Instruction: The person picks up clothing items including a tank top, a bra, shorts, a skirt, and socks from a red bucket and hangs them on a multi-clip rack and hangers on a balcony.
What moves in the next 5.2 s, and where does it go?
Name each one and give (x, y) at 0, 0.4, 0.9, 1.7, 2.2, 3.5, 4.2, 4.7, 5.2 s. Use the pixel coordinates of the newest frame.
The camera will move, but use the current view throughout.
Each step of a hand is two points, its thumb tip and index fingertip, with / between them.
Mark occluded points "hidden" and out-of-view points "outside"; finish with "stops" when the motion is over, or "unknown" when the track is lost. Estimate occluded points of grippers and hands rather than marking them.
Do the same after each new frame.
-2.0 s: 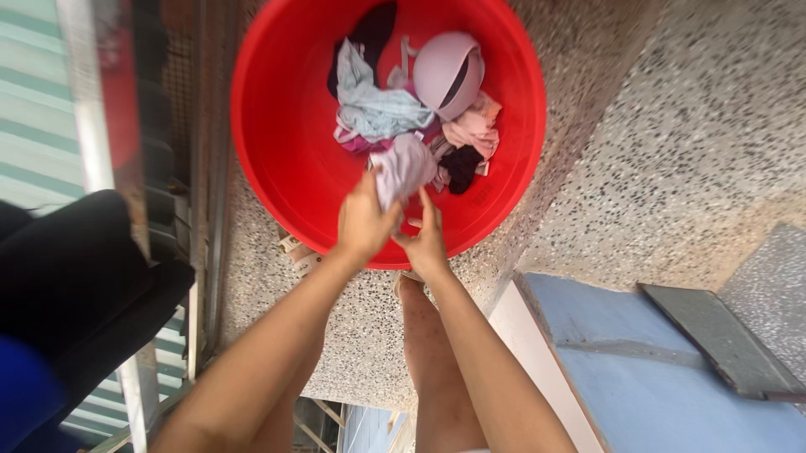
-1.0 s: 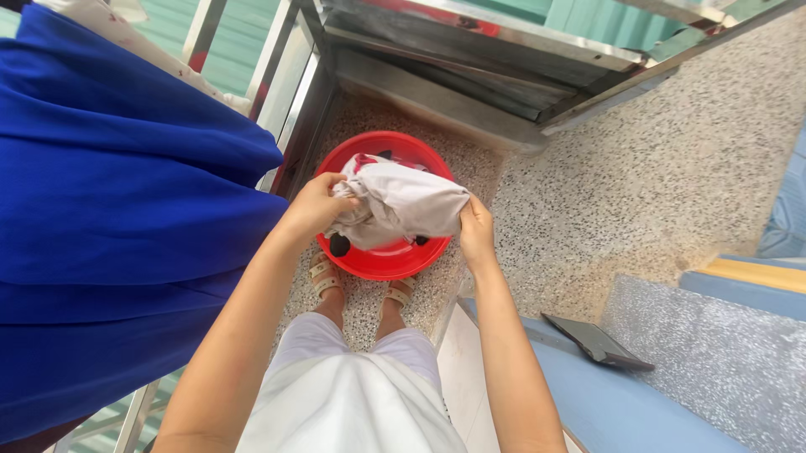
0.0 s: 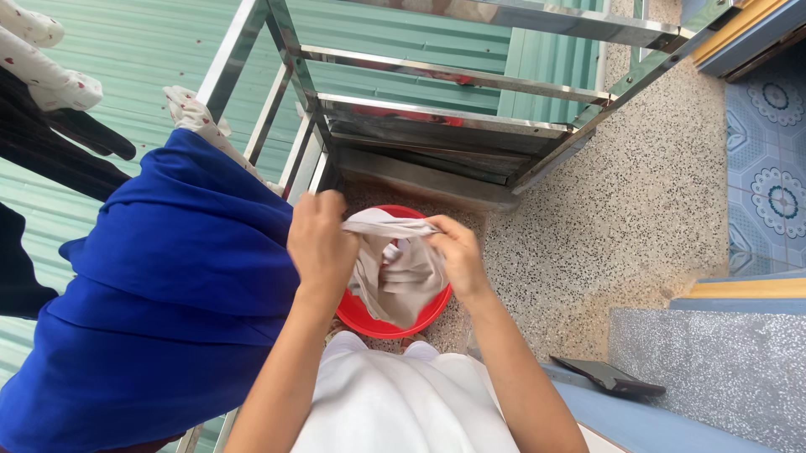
white tank top with red trim: (397, 262) (378, 253) (384, 272) (394, 215) (381, 184) (418, 253) (332, 261) (258, 307) (215, 287)
left hand: (354, 226)/(349, 209) (361, 243)/(378, 231) (379, 275)/(392, 266) (306, 131)/(377, 183) (335, 147)/(412, 157) (413, 204)/(429, 196) (257, 244)/(256, 243) (50, 366)/outside (83, 304)/(50, 298)
right hand: (432, 233)/(418, 228) (352, 286)/(332, 288) (421, 204)/(405, 208) (478, 233)/(484, 228) (407, 236)/(421, 209) (450, 229)/(443, 234) (404, 272)/(409, 262) (242, 203)/(217, 186) (206, 245)/(178, 211)

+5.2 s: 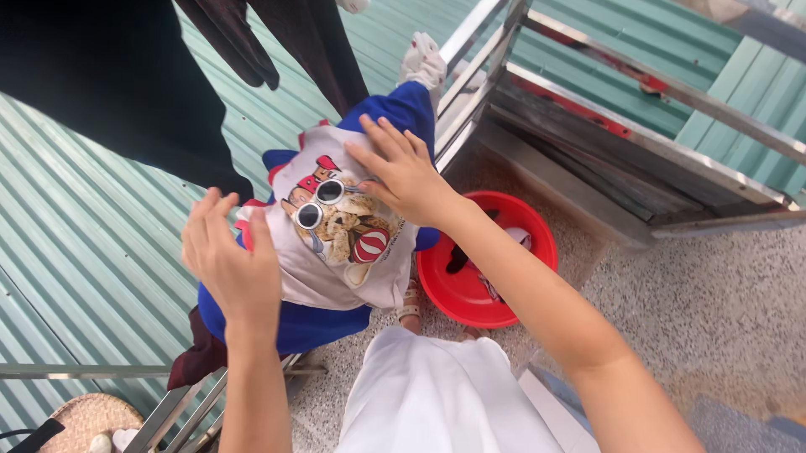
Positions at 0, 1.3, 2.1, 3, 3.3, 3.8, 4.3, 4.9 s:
white tank top with red trim: (340, 224) hidden hidden (365, 190) stops
lilac bra: (516, 239) (504, 203) (529, 233) (553, 237) (553, 257) (558, 260) (550, 285) (577, 236)
left hand: (258, 218)/(233, 202) (493, 212)/(492, 206) (511, 251)/(518, 231) (523, 232)/(537, 222) (521, 241)/(535, 234) (551, 267)/(547, 262) (548, 269)/(548, 274) (552, 238)/(559, 220)
right hand: (365, 189)/(353, 147) (500, 286)/(500, 283) (510, 265)/(531, 248) (567, 261)/(563, 246) (559, 270)/(547, 262) (564, 271)/(556, 267) (567, 275)/(556, 283) (579, 303)/(562, 285)

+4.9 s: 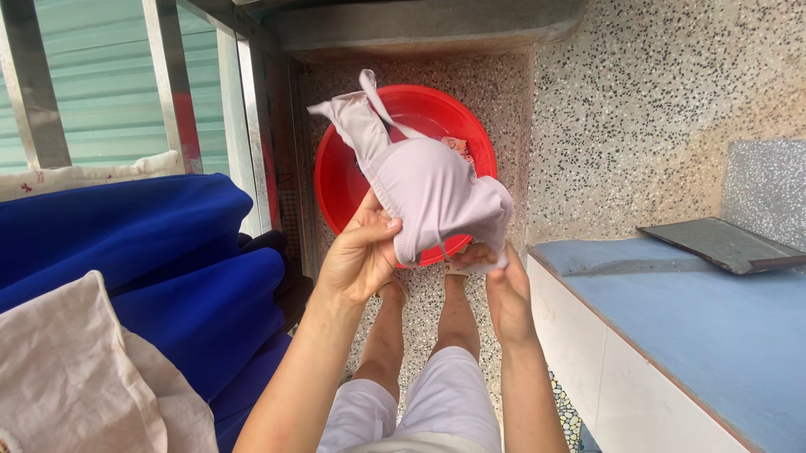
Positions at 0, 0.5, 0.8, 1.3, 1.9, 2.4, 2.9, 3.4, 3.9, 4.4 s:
lilac bra: (428, 195) (429, 257) (403, 228) (352, 182) (366, 204) (374, 206) (371, 199) (336, 218) (390, 262) (350, 435)
light blue underwear: (394, 129) (394, 129) (394, 129) (394, 129) (379, 125) (402, 186) (403, 155) (389, 153) (426, 170) outside
pink shorts: (424, 142) (424, 142) (424, 142) (424, 142) (424, 142) (424, 142) (373, 112) (375, 125) (353, 150) outside
left hand: (395, 225)/(400, 169) (417, 258)/(412, 224) (374, 216)/(394, 216) (349, 194)/(353, 191) (354, 209)/(362, 213) (365, 205)/(363, 216) (362, 200)/(362, 209) (372, 206)/(370, 177) (397, 201)/(384, 199) (361, 339)/(374, 345)
right hand: (499, 273)/(475, 238) (483, 292)/(460, 246) (445, 248)/(440, 228) (409, 182)/(408, 176) (389, 167)/(385, 161) (412, 206)/(407, 205) (403, 158)/(398, 148) (422, 178)/(410, 166) (460, 163)/(464, 121) (396, 291)/(377, 279)

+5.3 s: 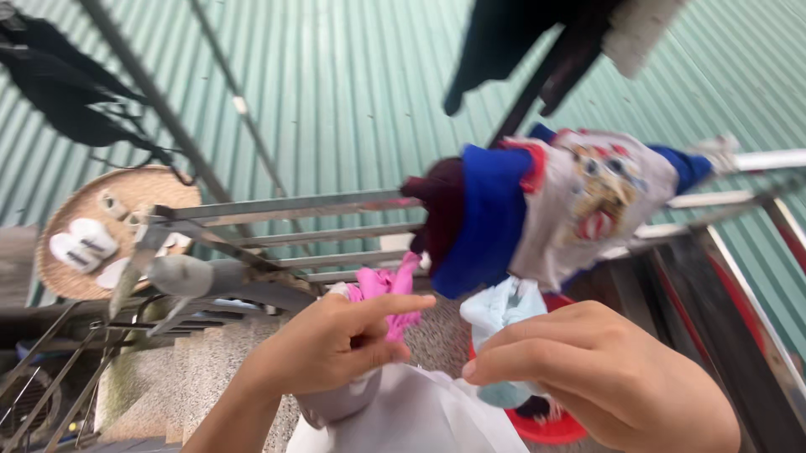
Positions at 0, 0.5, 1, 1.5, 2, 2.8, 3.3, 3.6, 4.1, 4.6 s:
lilac bra: (338, 396) (223, 323) (56, 244) (125, 249) (108, 233) (105, 234) (115, 234) (114, 223) (109, 215) (133, 228)
light blue underwear: (504, 321) (52, 133) outside (1, 132) outside outside outside outside outside outside
pink shorts: (387, 296) (176, 238) outside outside outside outside outside outside outside outside
left hand: (401, 356)/(427, 302) (182, 238)/(195, 256) outside (28, 160)/(30, 169) (26, 152)/(31, 159) (25, 149)/(35, 165) (31, 148)/(44, 148) (33, 135)/(43, 137) (49, 134)/(57, 138) (85, 163)/(95, 177)
right hand: (513, 394)/(478, 373) (205, 193)/(166, 177) (95, 69)/(78, 61) (37, 105)/(46, 93) (16, 103)/outside outside (1, 94)/outside (28, 86)/(24, 101) (47, 85)/(45, 99) (66, 84)/(71, 100)

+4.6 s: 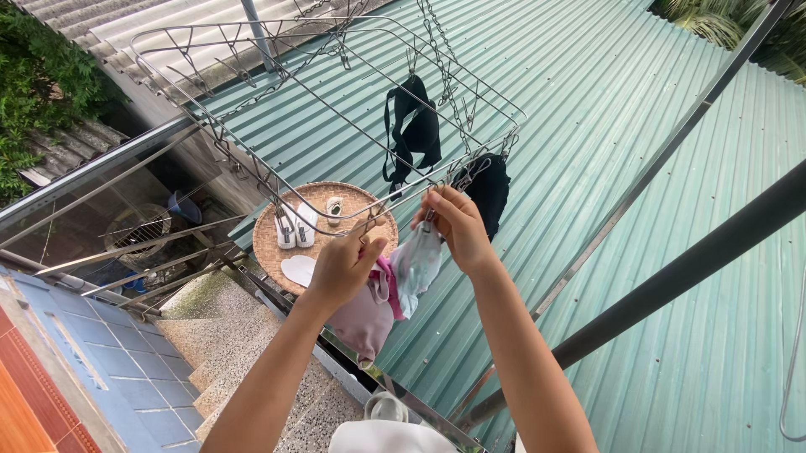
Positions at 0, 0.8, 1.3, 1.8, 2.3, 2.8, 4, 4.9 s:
lilac bra: (363, 317) (343, 322) (411, 298) (431, 266) (416, 281) (393, 265) (403, 275) (397, 266)
light blue underwear: (418, 262) (469, 148) stops
pink shorts: (388, 283) (367, 239) (410, 231) (427, 213) (403, 222) (373, 209) (375, 216) (373, 203)
metal multi-clip rack: (334, 107) (383, 109) (402, 112) (398, 107) (386, 112) (397, 113) (394, 110) (379, 111)
left hand: (382, 243)/(374, 250) (356, 238)/(369, 221) (422, 261)/(418, 258) (431, 241)/(436, 229) (414, 247)/(412, 236) (393, 240)/(391, 223) (393, 244)/(395, 231) (393, 226)/(390, 217)
right hand: (435, 194)/(423, 203) (356, 293)/(365, 292) (506, 178)/(524, 148) (542, 151)/(538, 97) (450, 200)/(429, 181) (409, 202)/(391, 192) (413, 179)/(396, 190) (410, 186)/(404, 186)

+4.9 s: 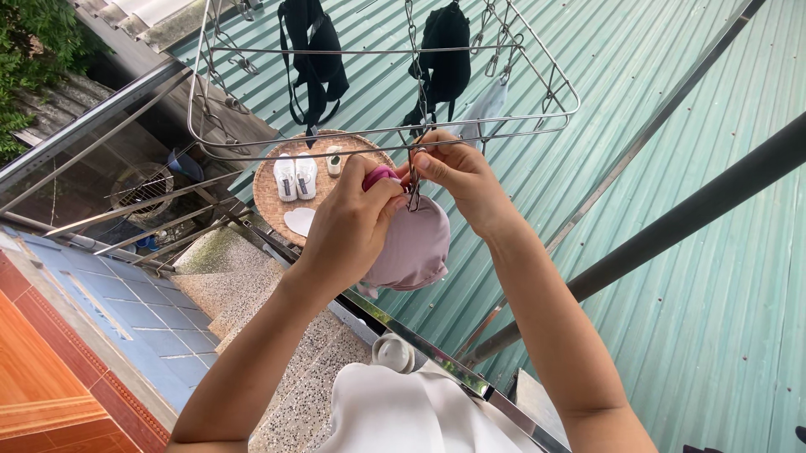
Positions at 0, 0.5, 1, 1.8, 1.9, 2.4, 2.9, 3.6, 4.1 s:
lilac bra: (409, 245) (427, 211) (428, 162) stops
pink shorts: (380, 177) (385, 238) (348, 234) outside outside outside outside outside outside
metal multi-clip rack: (382, 69) (395, 61) (364, 48) (364, 48) (364, 48) (364, 48) (364, 48) hidden hidden
left hand: (403, 202)/(400, 192) (361, 189)/(369, 185) (320, 179)/(328, 163) outside outside outside (614, 392)/(633, 406) outside outside
right hand: (421, 155)/(413, 155) (432, 169)/(437, 142) (415, 228)/(410, 202) (613, 403)/(604, 401) (653, 426)/(642, 419) outside outside outside outside

